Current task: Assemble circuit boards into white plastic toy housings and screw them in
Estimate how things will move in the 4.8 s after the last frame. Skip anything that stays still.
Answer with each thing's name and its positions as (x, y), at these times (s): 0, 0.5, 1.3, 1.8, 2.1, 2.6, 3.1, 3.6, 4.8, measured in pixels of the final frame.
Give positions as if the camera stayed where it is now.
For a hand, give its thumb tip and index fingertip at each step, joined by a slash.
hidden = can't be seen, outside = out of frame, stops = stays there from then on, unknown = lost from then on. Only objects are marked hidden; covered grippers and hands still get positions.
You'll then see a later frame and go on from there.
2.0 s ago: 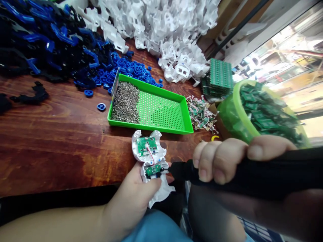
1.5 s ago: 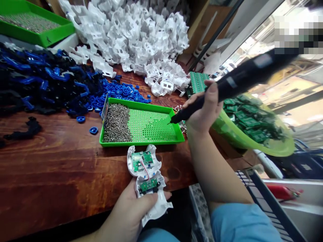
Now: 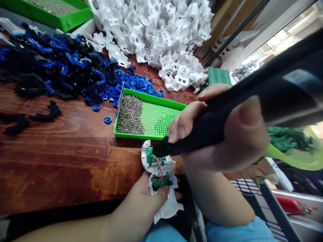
black electric screwdriver: (242, 104) (239, 109) (238, 65) (236, 72) (257, 142) (242, 181) (241, 181) (240, 177) hidden
left hand: (177, 182)/(170, 172) (180, 186)/(170, 171) (176, 195)/(173, 177) (174, 199)/(174, 175) (174, 199)/(175, 175) (175, 201)/(177, 178) (173, 201)/(176, 175) (174, 201)/(176, 173) (173, 201)/(175, 177)

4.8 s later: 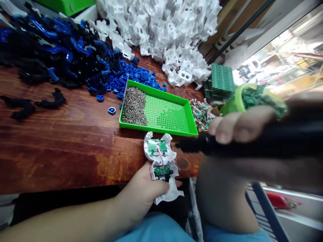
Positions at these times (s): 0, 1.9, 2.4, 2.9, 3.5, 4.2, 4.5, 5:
white plastic toy housing: (161, 167) (161, 165) (162, 166) (166, 169) (195, 224) (191, 227) (186, 224) (189, 228)
black electric screwdriver: hidden hidden hidden (300, 173) outside stops
left hand: (175, 187)/(177, 167) (181, 179)/(183, 157) (180, 180)/(180, 155) (180, 189)/(174, 166) (191, 236)/(187, 192) outside/(190, 215) (182, 239)/(185, 206) outside/(196, 224)

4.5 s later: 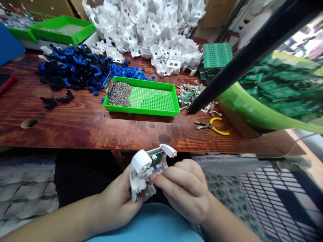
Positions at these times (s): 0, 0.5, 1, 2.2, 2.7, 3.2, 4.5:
white plastic toy housing: (146, 172) (149, 175) (151, 174) (159, 172) (162, 167) (155, 166) (179, 182)
left hand: (148, 187)/(154, 165) (145, 192)/(160, 177) (141, 192)/(158, 172) unknown
right hand: (164, 183)/(154, 175) (167, 185)/(156, 177) (164, 179)/(156, 177) (167, 194)/(186, 160) (158, 194)/(176, 155) (157, 188)/(178, 155) (193, 210)/(190, 167)

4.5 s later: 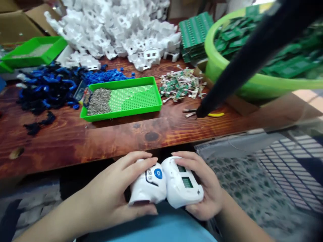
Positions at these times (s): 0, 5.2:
left hand: (148, 208)/(157, 161) outside
right hand: (184, 208)/(176, 163) (147, 143)/(146, 123)

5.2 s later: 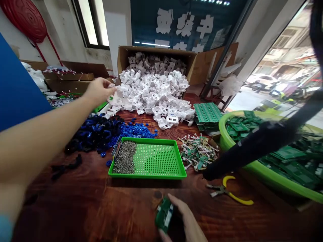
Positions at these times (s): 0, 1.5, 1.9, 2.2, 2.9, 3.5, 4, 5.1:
white plastic toy housing: (116, 101) outside outside outside outside outside outside outside
green circuit board: (164, 214) outside outside outside outside outside outside outside
left hand: (116, 85)/(112, 85) outside outside outside outside/(140, 239) outside/(141, 240) outside/(137, 234) outside/(131, 234)
right hand: (165, 225)/(169, 196) outside outside outside outside outside outside outside

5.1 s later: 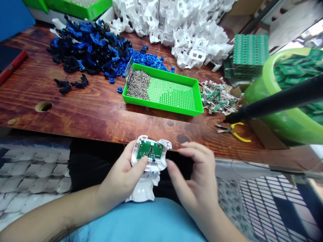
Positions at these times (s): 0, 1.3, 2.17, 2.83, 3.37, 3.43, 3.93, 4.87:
white plastic toy housing: (147, 168) (103, 165) (76, 163) (81, 161) (98, 154) (101, 156) (120, 158) (154, 132)
green circuit board: (150, 151) (107, 140) (78, 138) (82, 137) (93, 135) (98, 136) (118, 137) (154, 118)
small blue plastic button: (120, 89) (120, 89) (120, 89) (116, 90) (101, 167) (108, 161) (127, 161) (150, 138)
left hand: (149, 154)/(150, 141) (107, 154)/(113, 138) (67, 171)/(88, 139) (69, 170)/(91, 136) (104, 173)/(94, 132) (109, 174)/(96, 133) (132, 175)/(121, 135) (161, 136)/(155, 120)
right hand: (169, 162)/(175, 148) (113, 81)/(112, 84) unknown

